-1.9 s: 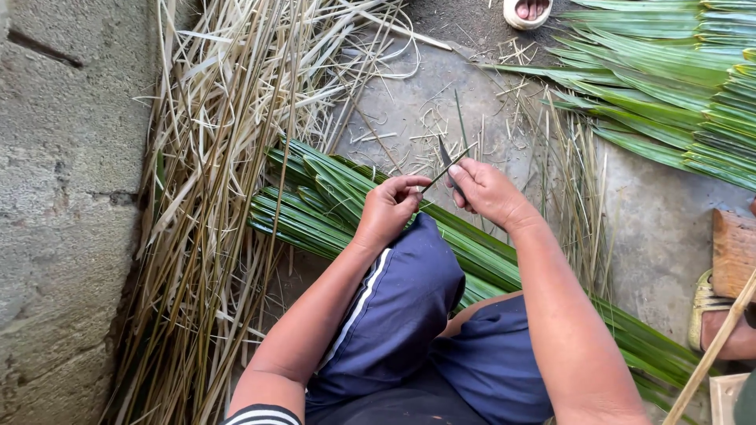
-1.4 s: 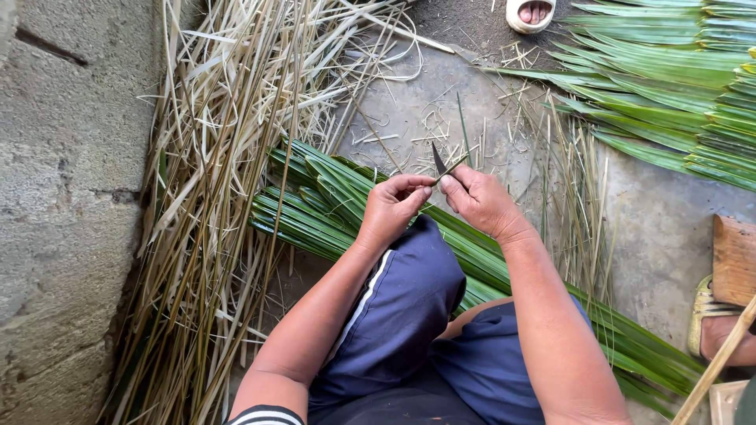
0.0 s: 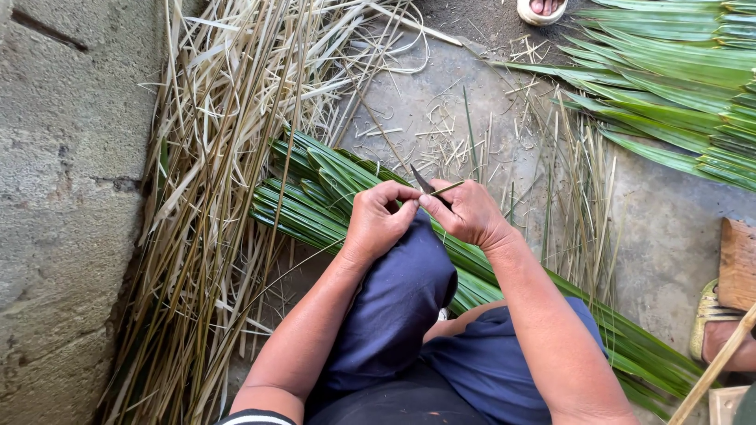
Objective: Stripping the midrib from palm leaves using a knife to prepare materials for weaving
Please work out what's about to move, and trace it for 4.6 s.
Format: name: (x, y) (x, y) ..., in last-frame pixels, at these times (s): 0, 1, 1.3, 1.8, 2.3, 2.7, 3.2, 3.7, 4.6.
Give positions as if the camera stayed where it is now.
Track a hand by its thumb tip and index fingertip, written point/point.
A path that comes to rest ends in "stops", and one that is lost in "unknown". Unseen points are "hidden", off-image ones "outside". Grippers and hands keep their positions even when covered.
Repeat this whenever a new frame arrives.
small knife: (428, 188) (422, 190) (421, 186) (526, 215) (497, 273) (496, 276) (496, 276) hidden hidden
thin palm midrib strip: (418, 198) (415, 200) (414, 192) (407, 179) (409, 182) (429, 186) (435, 180) (425, 172) (432, 174)
left hand: (413, 205)/(421, 195) (409, 205)/(417, 200) (407, 201)/(414, 194) (403, 186)/(409, 171) (414, 188)/(420, 169) (430, 191)/(436, 174) (429, 188)/(439, 171) (417, 173)/(427, 159) (437, 117)/(431, 163)
right hand: (421, 200)/(439, 210) (417, 202)/(436, 212) (416, 199)/(436, 212) (524, 239)/(528, 226) (496, 274)/(500, 265) (501, 176)/(496, 164) (459, 169)/(459, 162) (443, 182)/(446, 176) (454, 172)/(453, 172)

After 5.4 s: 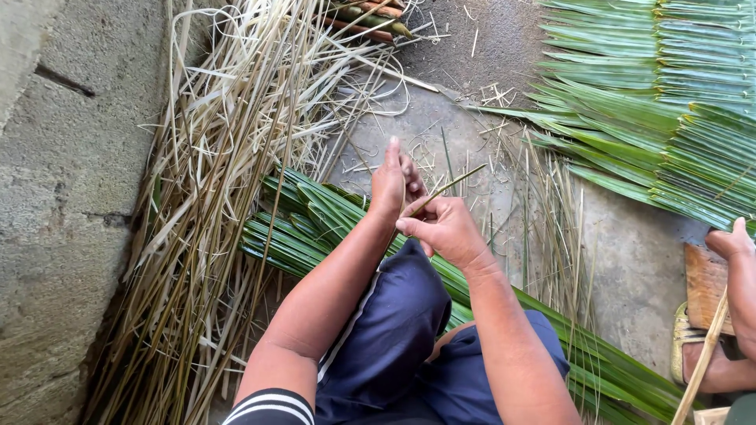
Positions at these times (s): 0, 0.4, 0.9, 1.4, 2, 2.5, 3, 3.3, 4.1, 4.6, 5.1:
thin palm midrib strip: (412, 210) (412, 202) (407, 211) (415, 202) (417, 201) (412, 202) (397, 215) (405, 201) (401, 201) stops
left hand: (392, 136)/(405, 175) (407, 148)/(415, 183) (398, 139)/(413, 174) (400, 149)/(408, 180) (406, 154)/(412, 184) (403, 155)/(410, 186) (381, 146)/(394, 173) (392, 158)/(398, 184) stops
right hand: (402, 228)/(404, 218) (410, 212)/(415, 204) (395, 227)/(400, 220) (405, 214)/(408, 208) (410, 208)/(412, 205) (405, 208)/(406, 206) (388, 226)/(389, 222) (399, 209)/(402, 208) (393, 213)/(396, 210) stops

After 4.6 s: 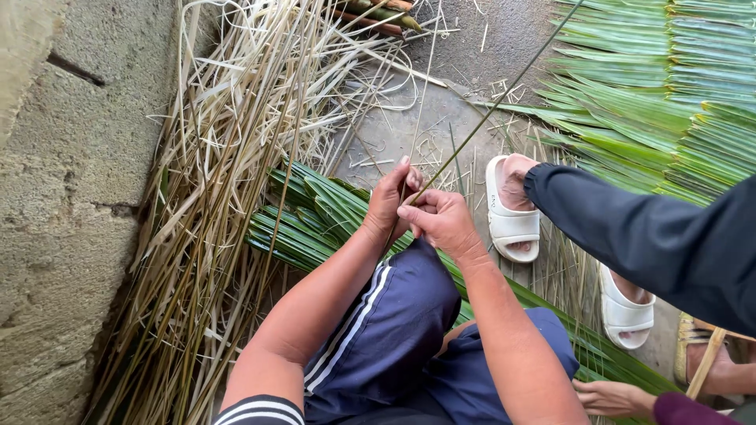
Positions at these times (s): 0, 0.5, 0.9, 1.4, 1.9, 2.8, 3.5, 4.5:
thin palm midrib strip: (409, 201) (410, 203) (404, 209) (405, 210) (411, 201) (405, 223) (402, 210) (387, 227)
left hand: (404, 156)/(410, 182) (402, 151)/(417, 182) (389, 150)/(400, 174) (400, 154)/(408, 182) (403, 152)/(413, 184) (393, 144)/(406, 175) (392, 142)/(406, 173) (373, 146)/(378, 179)
right hand: (404, 210)/(406, 206) (403, 214)/(406, 210) (398, 221)/(402, 215) (398, 224)/(401, 218) (404, 213)/(407, 208) (394, 237)/(397, 228) (389, 226)/(394, 218) (380, 240)/(382, 231)

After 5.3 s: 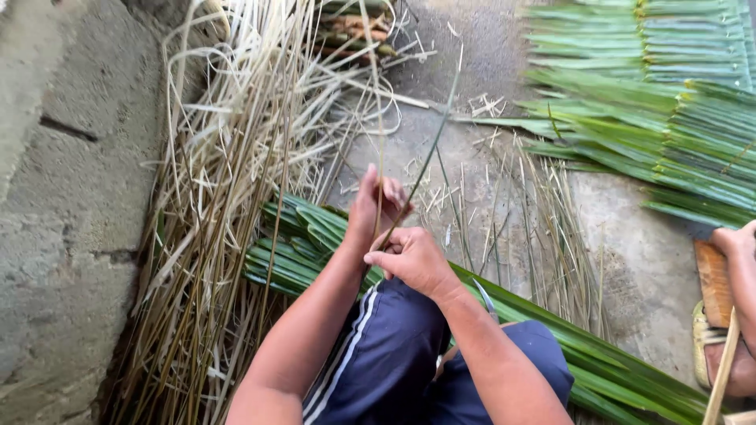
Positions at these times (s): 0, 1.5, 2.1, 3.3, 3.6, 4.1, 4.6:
thin palm midrib strip: (378, 242) (389, 214) (386, 216) (393, 213) stops
left hand: (368, 165)/(383, 197) (373, 172)/(383, 191) (383, 174)/(397, 191) (388, 225)/(393, 224) (382, 226)/(388, 226) (381, 226)/(385, 227) (383, 226)/(383, 230)
right hand: (372, 256)/(373, 248) (393, 221)/(393, 218) (399, 221)/(391, 218) (403, 205)/(403, 220) (400, 206)/(400, 220) (399, 208)/(400, 221) (404, 209)/(407, 222)

